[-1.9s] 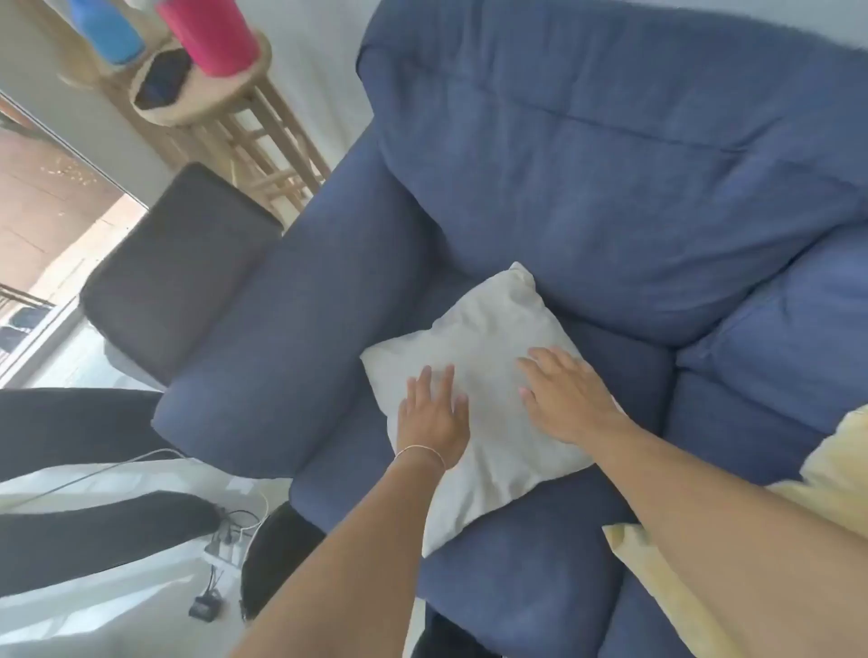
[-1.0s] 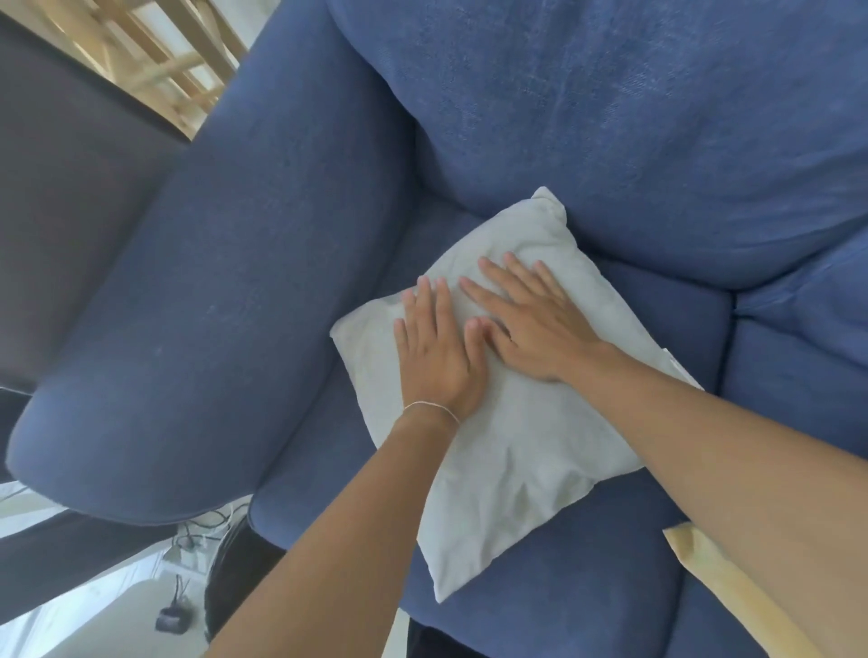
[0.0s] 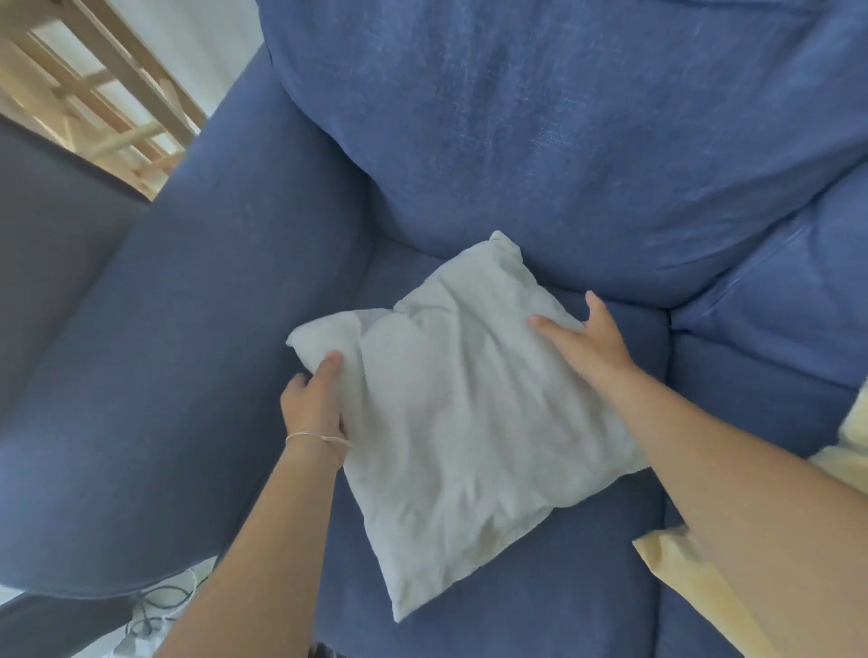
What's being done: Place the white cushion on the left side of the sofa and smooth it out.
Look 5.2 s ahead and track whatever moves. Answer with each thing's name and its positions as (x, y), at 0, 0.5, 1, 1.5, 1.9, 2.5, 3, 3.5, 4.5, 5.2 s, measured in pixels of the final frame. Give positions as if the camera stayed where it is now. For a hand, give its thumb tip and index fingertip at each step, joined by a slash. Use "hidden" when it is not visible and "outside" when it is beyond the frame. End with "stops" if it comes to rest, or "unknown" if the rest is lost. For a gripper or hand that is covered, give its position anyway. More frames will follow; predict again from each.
white cushion: (461, 414) (584, 231) (585, 216) (583, 213) (576, 230) (572, 229) (571, 236) (565, 245) (576, 233) (588, 219)
left hand: (338, 355)/(339, 374) (460, 145)/(454, 130) (437, 51)/(446, 85) (432, 48)/(454, 65) (406, 133)/(427, 166) (425, 325)/(421, 327) (422, 327)/(411, 334) (382, 322)/(400, 316) (438, 220)/(449, 219) (451, 94)/(459, 115)
right hand: (532, 313)/(583, 291) (752, 191)/(727, 210) outside/(824, 158) outside/(823, 157) (845, 195)/(788, 194) (642, 381)/(643, 385) (644, 379)/(643, 394) (656, 371)/(643, 356) (719, 271)/(713, 255) (849, 112)/(792, 157)

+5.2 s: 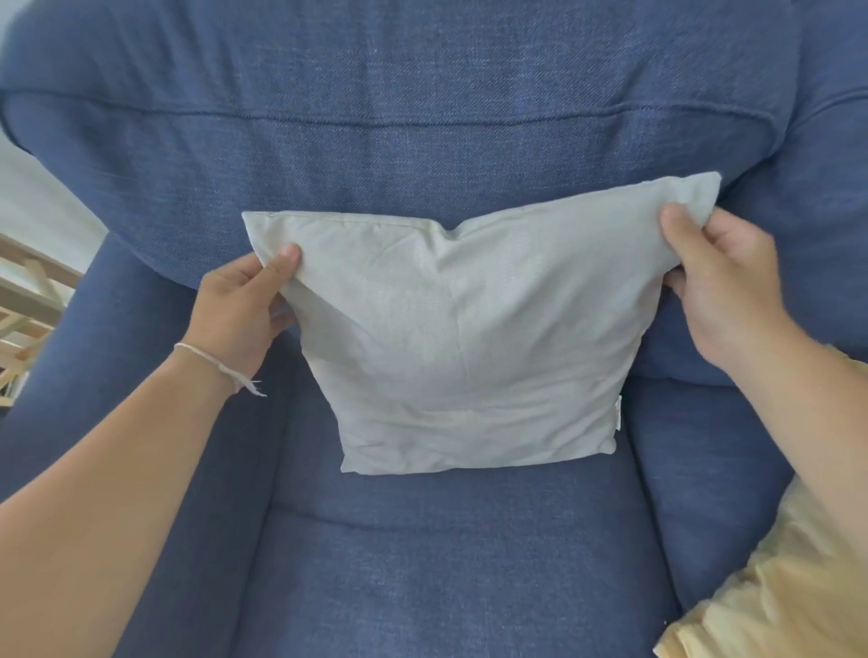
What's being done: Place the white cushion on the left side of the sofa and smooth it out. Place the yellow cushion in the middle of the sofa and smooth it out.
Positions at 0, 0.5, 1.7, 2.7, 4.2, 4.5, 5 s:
white cushion: (475, 336) (465, 322) (466, 335) (438, 346) stops
yellow cushion: (800, 597) (800, 597) (800, 597) (800, 597) outside outside outside
left hand: (296, 248)/(314, 263) (268, 199)/(245, 271) (358, 452)/(298, 403) (526, 494)/(470, 409) outside outside/(816, 250) outside
right hand: (674, 194)/(644, 231) (668, 177)/(658, 255) (593, 447)/(613, 392) (751, 426)/(803, 352) outside outside outside

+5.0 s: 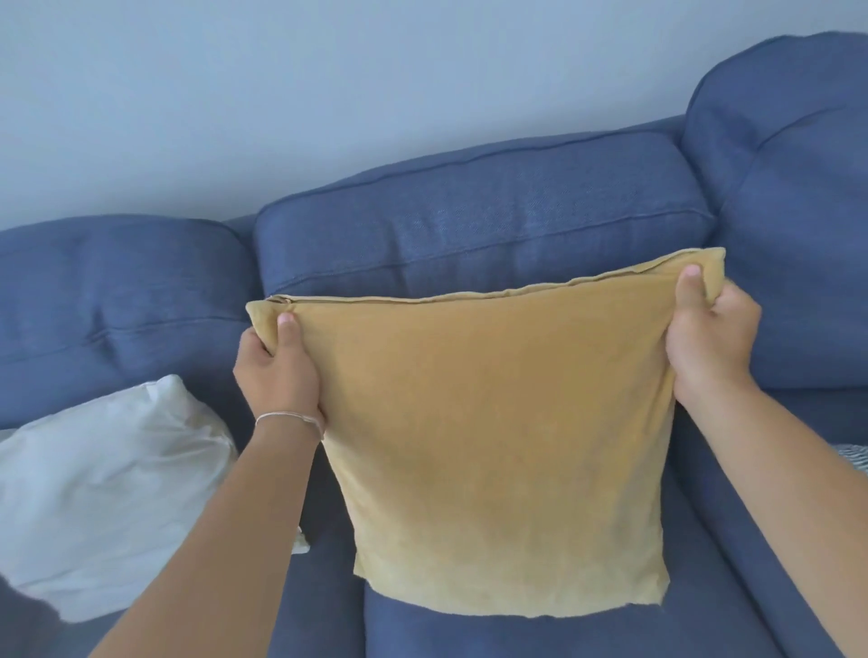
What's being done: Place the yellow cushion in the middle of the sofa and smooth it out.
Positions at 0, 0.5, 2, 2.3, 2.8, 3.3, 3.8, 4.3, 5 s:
yellow cushion: (495, 445) (496, 435) (504, 439) (501, 429) (503, 426) (496, 411) (499, 426) (488, 414) (484, 422)
left hand: (285, 314)/(293, 339) (292, 345)/(296, 360) (382, 611)/(391, 566) (405, 594)/(401, 607) (409, 584)/(390, 580) (504, 544)/(478, 428) (500, 520)/(434, 404) (494, 495)/(438, 365) (441, 508)/(418, 387)
right hand: (693, 267)/(697, 309) (665, 250)/(641, 275) (670, 523)/(643, 498) (646, 547)/(657, 558) (684, 529)/(675, 505) (557, 497)/(569, 420) (543, 447)/(576, 366) (542, 408)/(560, 335) (572, 441)/(556, 362)

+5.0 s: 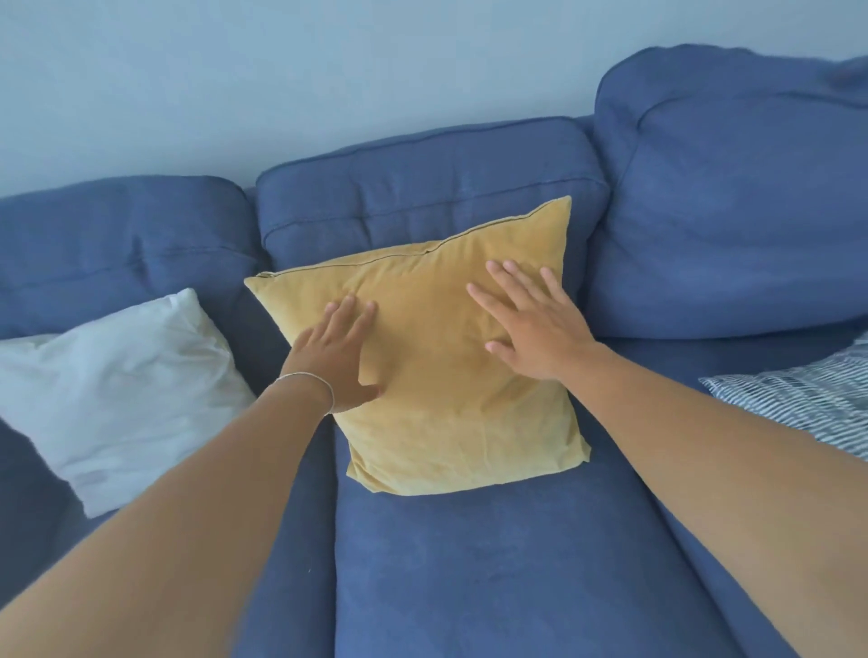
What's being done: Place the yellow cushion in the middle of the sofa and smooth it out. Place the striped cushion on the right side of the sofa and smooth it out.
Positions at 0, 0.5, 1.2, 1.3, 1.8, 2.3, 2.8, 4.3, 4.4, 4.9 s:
yellow cushion: (441, 360) (423, 386) stops
striped cushion: (821, 404) (821, 404) outside outside (866, 335) outside outside (796, 335) (791, 333) (845, 314)
left hand: (386, 385)/(370, 294) (542, 331)/(554, 334) outside outside/(867, 404) (826, 318)/(810, 286) (799, 239)/(767, 253) (745, 206)/(771, 208) (739, 410)/(746, 409) (720, 409)/(736, 410) (766, 361)/(766, 347)
right hand: (485, 337)/(472, 277) (797, 420)/(790, 372) outside outside outside outside outside outside outside outside

